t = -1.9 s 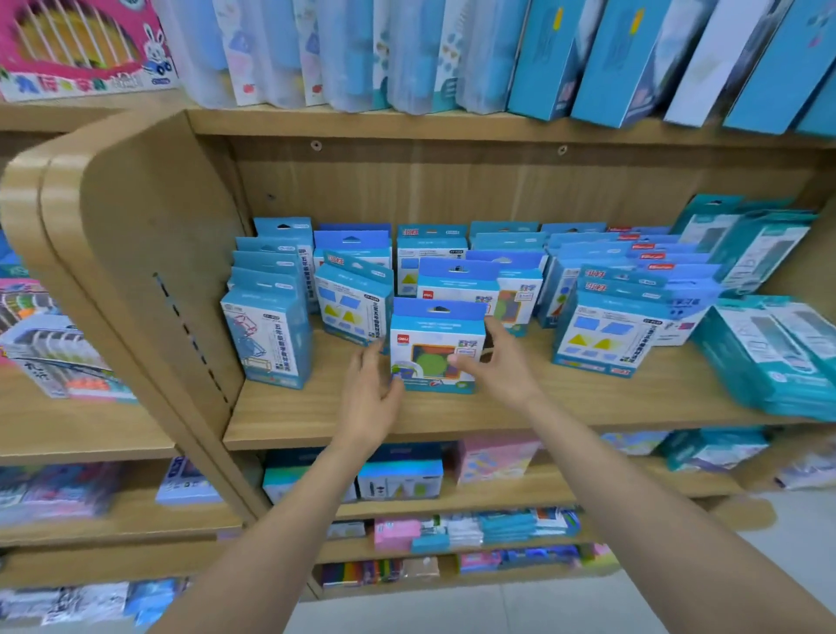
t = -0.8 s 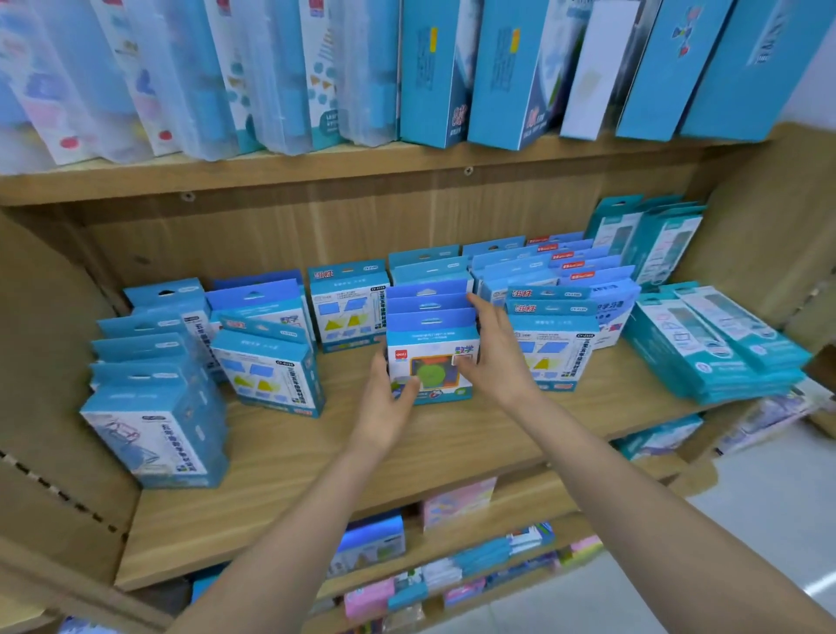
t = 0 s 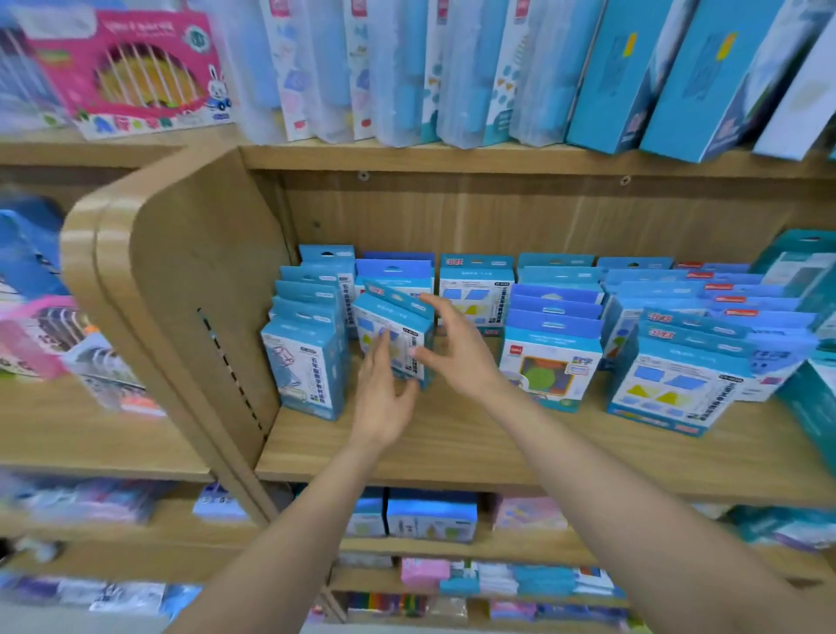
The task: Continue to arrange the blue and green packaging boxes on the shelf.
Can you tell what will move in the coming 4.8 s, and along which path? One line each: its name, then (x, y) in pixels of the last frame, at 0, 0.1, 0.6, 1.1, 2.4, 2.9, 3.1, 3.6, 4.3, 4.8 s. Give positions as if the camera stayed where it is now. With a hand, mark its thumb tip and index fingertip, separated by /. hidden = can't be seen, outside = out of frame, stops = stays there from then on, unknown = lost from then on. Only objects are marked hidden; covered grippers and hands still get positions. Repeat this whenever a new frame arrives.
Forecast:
blue boxes with green circle picture: (549, 361) (549, 361) (549, 361) (549, 361) (536, 353) (538, 350) (520, 349) (446, 350) (424, 349) (393, 338)
teal boxes with yellow triangle pictures: (393, 332) (395, 333) (452, 382) (625, 410) (678, 406) stops
left hand: (414, 375)/(386, 327) (408, 373)/(385, 328) (445, 378)/(425, 356) (580, 426)/(564, 390) (523, 375)/(502, 307) (530, 374)/(502, 311) (518, 371)/(480, 309) (443, 368)/(414, 321) (408, 354)/(368, 310) (398, 392)/(383, 336)
right hand: (408, 349)/(417, 297) (415, 344)/(420, 304) (484, 375)/(493, 332) (658, 410)/(685, 375) (542, 359)/(569, 277) (552, 358)/(569, 283) (529, 359)/(547, 284) (457, 361)/(470, 284) (443, 353)/(449, 296) (409, 347)/(422, 289)

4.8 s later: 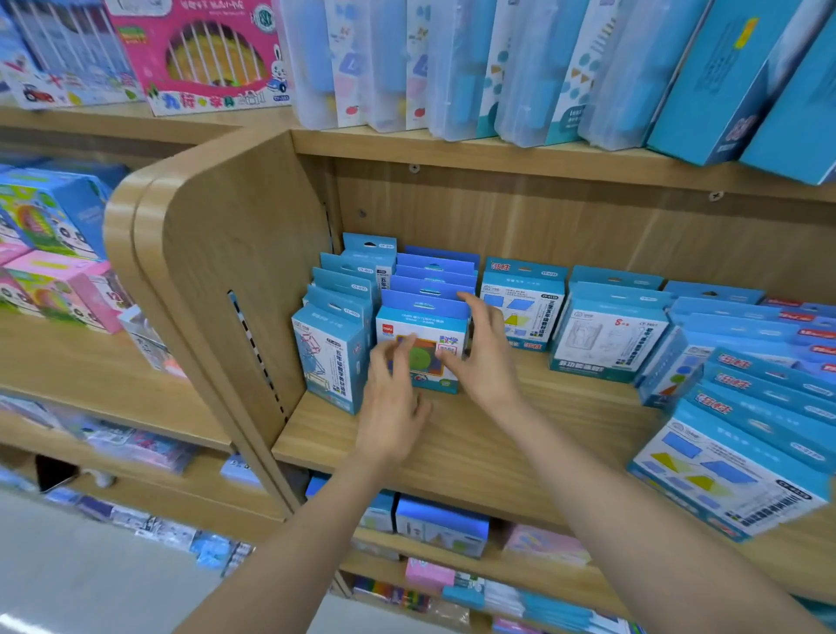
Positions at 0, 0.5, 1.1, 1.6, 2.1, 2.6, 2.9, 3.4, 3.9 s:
teal boxes with yellow triangle pictures: (725, 473) (725, 473) (717, 463) (716, 457) (574, 416) (535, 379) (530, 366) (520, 355) (516, 362)
second bunch of teal boxes with yellow triangle pictures: (771, 392) (771, 392) (770, 395) (731, 379) (570, 344) (529, 314) (527, 301) stops
left hand: (420, 397)/(412, 336) (544, 411)/(555, 368) (697, 476)/(689, 394) (709, 468)/(655, 368) (565, 423)/(516, 349) (523, 380)/(487, 329) (511, 380)/(500, 345) (507, 402)/(512, 367) (700, 469)/(716, 449)
right hand: (438, 351)/(460, 293) (602, 343)/(600, 314) (743, 500)/(835, 434) (730, 479)/(762, 426) (591, 434)/(609, 372) (542, 401)/(563, 340) (534, 384)/(562, 331) (531, 385)/(567, 337) (805, 433)/(801, 409)

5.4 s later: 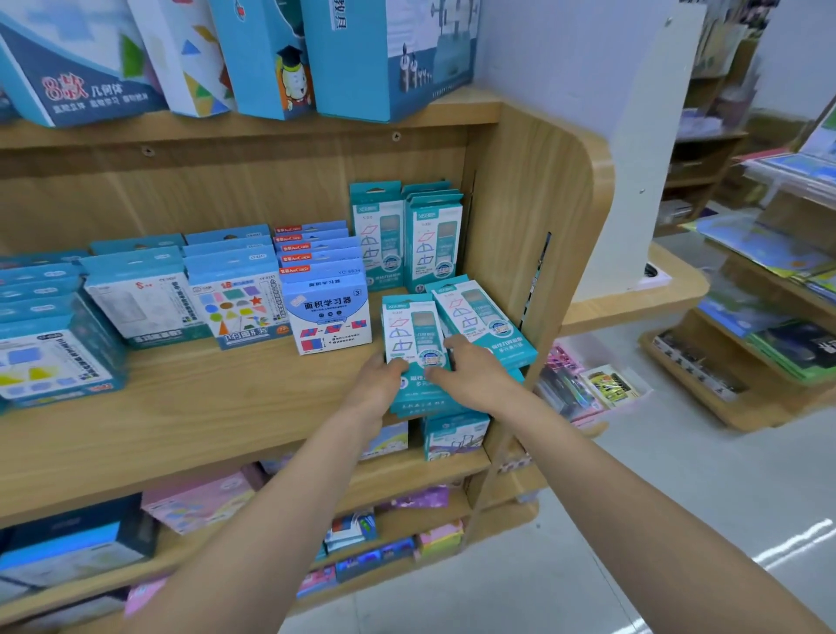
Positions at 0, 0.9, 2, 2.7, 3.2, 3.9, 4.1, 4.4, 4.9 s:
stack of tall green boxes: (415, 346) (409, 364) (367, 329) (355, 330) (353, 334) stops
second stack of tall green boxes: (481, 323) (481, 323) (481, 323) (481, 323) (481, 323) (472, 334) (469, 335) (463, 348) (452, 319)
left hand: (404, 363)/(409, 358) (397, 384)/(398, 377) (360, 374)/(333, 321) (362, 372)/(329, 334) (354, 364)/(300, 335) (465, 352)/(451, 345) (465, 351)/(464, 351) (448, 368)/(452, 369) (440, 371)/(434, 343)
right hand: (424, 365)/(440, 354) (416, 381)/(438, 352) (381, 346)/(391, 297) (367, 354)/(382, 319) (395, 350)/(404, 319) (516, 354)/(519, 341) (499, 346)/(506, 353) (469, 363)/(474, 376) (459, 378)/(473, 334)

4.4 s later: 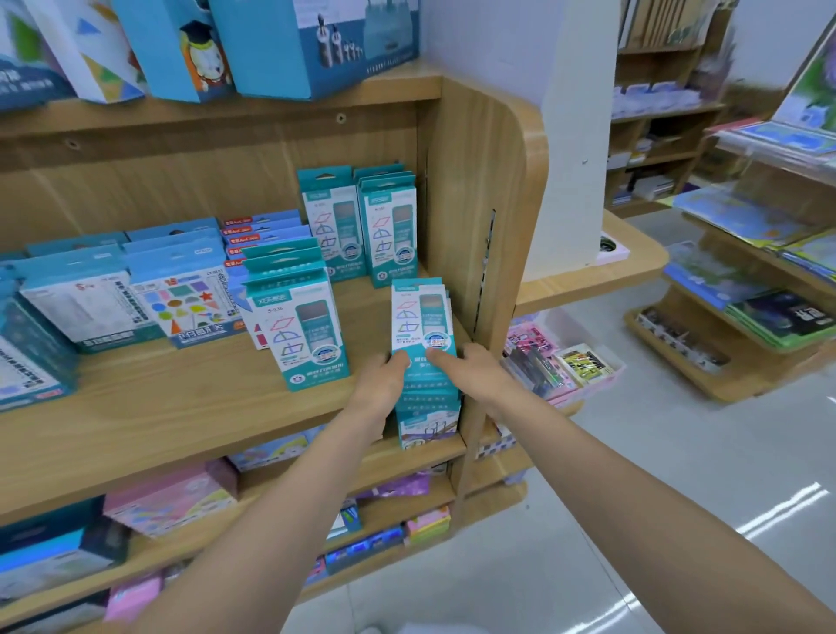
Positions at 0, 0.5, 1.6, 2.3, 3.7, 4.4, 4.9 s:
stack of tall green boxes: (298, 324) (298, 324) (321, 314) (333, 310) (349, 297) (354, 286) (357, 279)
second stack of tall green boxes: (423, 333) (409, 305) (408, 291) (408, 283) (411, 253) stops
row of blue boxes with red labels: (240, 288) (240, 288) (240, 288) (240, 288) (240, 288) (219, 273) (224, 279)
left hand: (403, 354)/(409, 354) (392, 357)/(387, 329) (337, 356)/(302, 321) (340, 355)/(307, 317) (354, 338)/(314, 303) (315, 323)/(300, 272) (292, 339)/(298, 281)
right hand: (426, 348)/(433, 360) (413, 363)/(430, 318) (406, 330)/(428, 292) (404, 336)/(431, 293) (354, 329)/(372, 289) (345, 322)/(394, 293) (327, 319)/(371, 307)

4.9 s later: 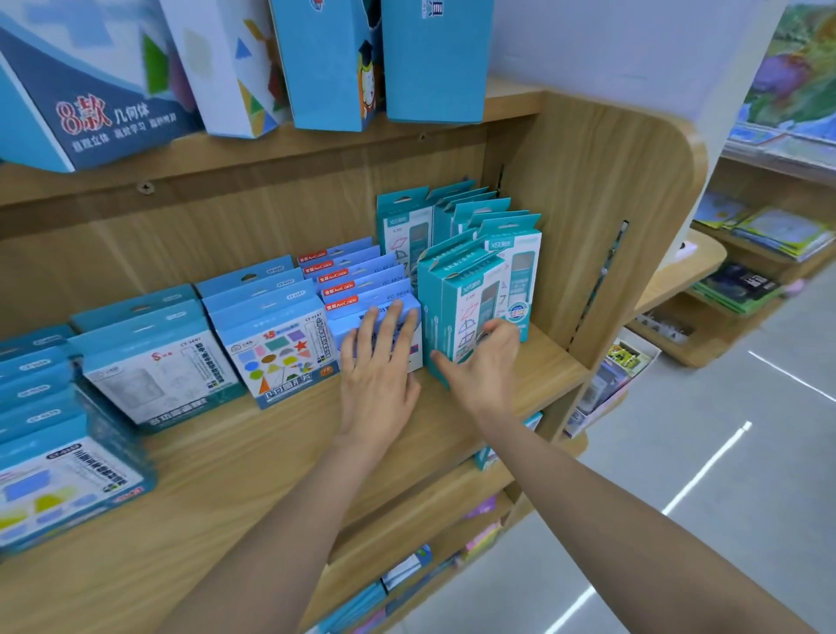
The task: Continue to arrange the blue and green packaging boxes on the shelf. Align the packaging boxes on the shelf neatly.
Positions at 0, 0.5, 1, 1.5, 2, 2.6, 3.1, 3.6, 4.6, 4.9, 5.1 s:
stack of tall green boxes: (464, 305) (453, 297) (452, 295) (451, 284) (453, 283) (444, 272) (444, 276) (450, 278) hidden hidden hidden
row of blue boxes with red labels: (374, 327) (370, 326) (361, 339) (357, 339) (359, 345) stops
left hand: (401, 378)/(404, 315) (405, 373)/(405, 317) (444, 342)/(409, 300) (418, 331)/(400, 284) (458, 323)/(410, 269) (410, 329)/(435, 253) (428, 337)/(435, 292) (383, 415)/(365, 396) outside outside outside
right hand: (433, 352)/(481, 332) (435, 349)/(466, 327) (444, 346)/(482, 297) (443, 331)/(482, 285) (490, 309)/(502, 286) (492, 305)/(515, 261) (497, 301)/(515, 265) (430, 396)/(422, 385) outside outside outside

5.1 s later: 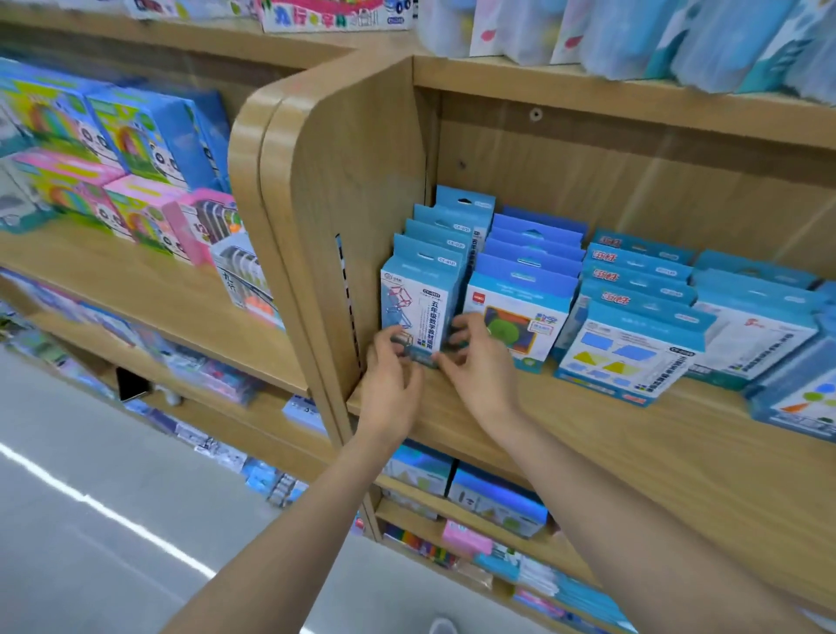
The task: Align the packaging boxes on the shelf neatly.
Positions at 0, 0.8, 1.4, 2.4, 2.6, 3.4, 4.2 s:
row of light blue boxes with line drawings: (418, 303) (426, 281) (428, 277) (460, 226) (461, 228) (451, 237) (421, 273)
left hand: (414, 360)/(402, 327) (425, 344)/(410, 301) (435, 333)/(409, 284) (467, 235)/(454, 208) (471, 237)/(459, 209) (472, 247)/(466, 206) (482, 333)/(487, 242)
right hand: (433, 353)/(452, 327) (446, 341)/(448, 332) (461, 325)/(462, 309) (492, 202)/(486, 198) (488, 206)/(486, 208) (531, 207)/(522, 193) (534, 338)/(540, 257)

